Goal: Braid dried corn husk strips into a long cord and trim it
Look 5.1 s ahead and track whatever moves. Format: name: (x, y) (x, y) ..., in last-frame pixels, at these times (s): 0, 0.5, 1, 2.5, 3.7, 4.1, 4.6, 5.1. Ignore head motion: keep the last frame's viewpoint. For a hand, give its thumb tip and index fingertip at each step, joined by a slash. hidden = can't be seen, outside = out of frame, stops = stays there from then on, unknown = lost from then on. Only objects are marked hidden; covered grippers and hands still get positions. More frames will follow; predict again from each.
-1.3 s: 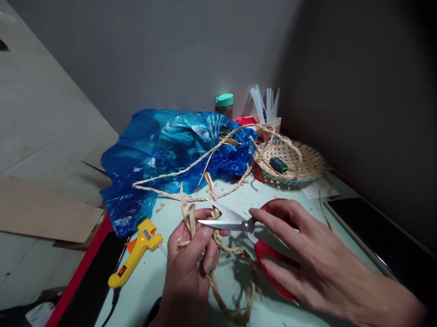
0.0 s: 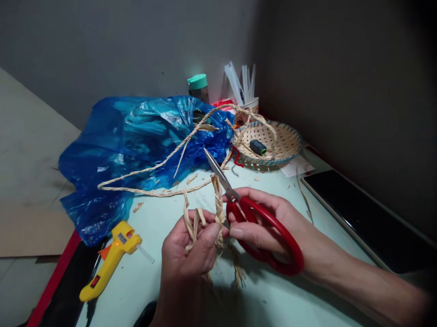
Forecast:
red-handled scissors: (243, 209) (249, 205) (251, 204) (241, 242) (237, 247) (242, 248) (244, 247) (262, 225)
short braided corn husk cord: (218, 238) (229, 239) (226, 237) (174, 256) (193, 266) (190, 264) (196, 266) (195, 273)
left hand: (222, 220)/(213, 223) (231, 225)/(219, 227) (234, 230)/(220, 227) (174, 211)/(173, 210) (202, 217)/(200, 216) (204, 219)/(201, 221) (207, 219)/(205, 221) (220, 230)/(218, 233)
right hand: (231, 233)/(224, 207) (230, 232)/(231, 197) (231, 228)/(233, 195) (228, 263)/(220, 227) (232, 252)/(229, 255) (235, 250)/(237, 253) (232, 243)/(238, 252) (247, 234)/(254, 235)

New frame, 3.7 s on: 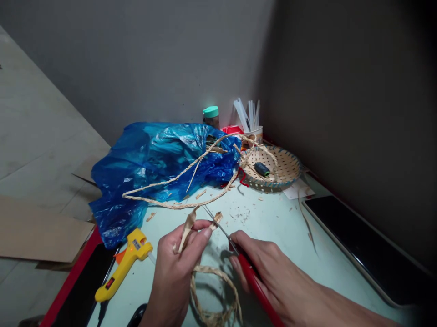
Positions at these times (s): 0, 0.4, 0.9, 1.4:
red-handled scissors: (242, 258) (246, 260) (247, 260) (264, 240)
left hand: (213, 227)/(210, 227) (214, 230)/(210, 233) (216, 230)/(214, 233) (227, 240)/(225, 244)
right hand: (237, 262)/(235, 266) (239, 261)/(241, 266) (237, 255)/(242, 266) (251, 247)/(257, 249)

